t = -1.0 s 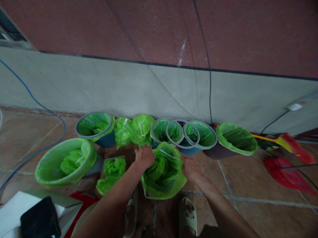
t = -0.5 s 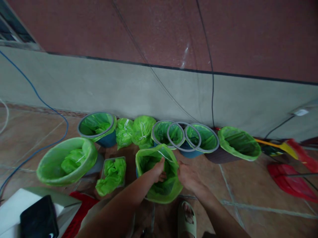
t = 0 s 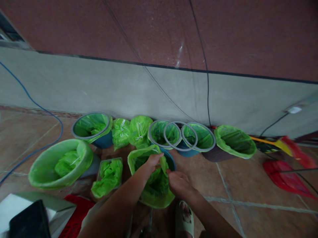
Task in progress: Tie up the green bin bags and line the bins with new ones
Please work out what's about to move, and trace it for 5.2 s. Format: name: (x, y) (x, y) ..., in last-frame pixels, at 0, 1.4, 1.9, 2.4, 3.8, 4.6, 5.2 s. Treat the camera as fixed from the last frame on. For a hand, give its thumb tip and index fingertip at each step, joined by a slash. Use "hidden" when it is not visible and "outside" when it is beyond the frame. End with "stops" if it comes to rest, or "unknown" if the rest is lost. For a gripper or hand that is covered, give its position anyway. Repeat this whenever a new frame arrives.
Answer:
filled green drawstring bin bag: (153, 178) (157, 182) (158, 179) (156, 175) (158, 177) (158, 179) (158, 172)
left hand: (164, 153)/(162, 159) (169, 160)/(164, 164) unknown
right hand: (169, 179)/(166, 179) (171, 153)/(168, 157) (179, 151)/(178, 155) (179, 152)/(177, 153) (172, 156)/(169, 157) (165, 162)/(159, 158) (173, 157)/(170, 159)

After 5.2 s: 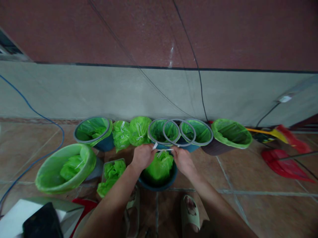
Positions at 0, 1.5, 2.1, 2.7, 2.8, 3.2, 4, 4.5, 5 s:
left hand: (156, 150)/(152, 151) (162, 152)/(163, 156) (159, 149)/(160, 152) (162, 153)/(162, 156) (161, 153)/(162, 155) (164, 156)/(162, 155) (165, 150)/(165, 147) (167, 153)/(166, 153) (152, 158)/(155, 151)
right hand: (173, 151)/(170, 154) (164, 158)/(163, 156) (171, 161)/(167, 158) (169, 151)/(164, 152) (170, 151)/(165, 152) (170, 160)/(165, 162) (165, 150)/(165, 156) (168, 152)/(167, 155) (170, 153)/(168, 156)

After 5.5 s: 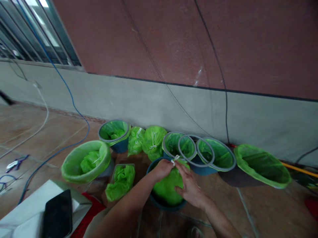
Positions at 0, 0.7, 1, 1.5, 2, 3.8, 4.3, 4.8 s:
filled green drawstring bin bag: (170, 183) (156, 161) (129, 136) (135, 152) (139, 155) (151, 155) stops
empty green bin bag: (120, 185) (120, 185) (120, 185) (120, 185) (120, 185) (190, 185) (186, 194) (192, 164)
right hand: (177, 185)/(174, 162) (170, 136)/(168, 140) (148, 130)/(148, 133) (139, 147)/(141, 147) (144, 153)/(147, 148) (224, 173)/(222, 164) (241, 170)/(235, 171) (256, 181)/(261, 173)

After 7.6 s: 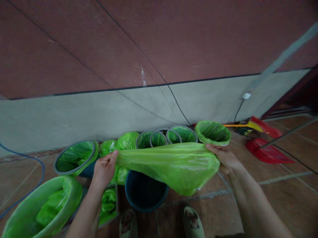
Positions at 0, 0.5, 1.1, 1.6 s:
empty green bin bag: (171, 166) (154, 152) (148, 152) (149, 154)
left hand: (119, 153)/(119, 162) (104, 147)/(89, 142) (156, 165)/(161, 164) (148, 167)/(147, 167)
right hand: (204, 146)/(205, 145) (195, 147)/(188, 140) (162, 163)/(159, 154) (172, 157)/(168, 156)

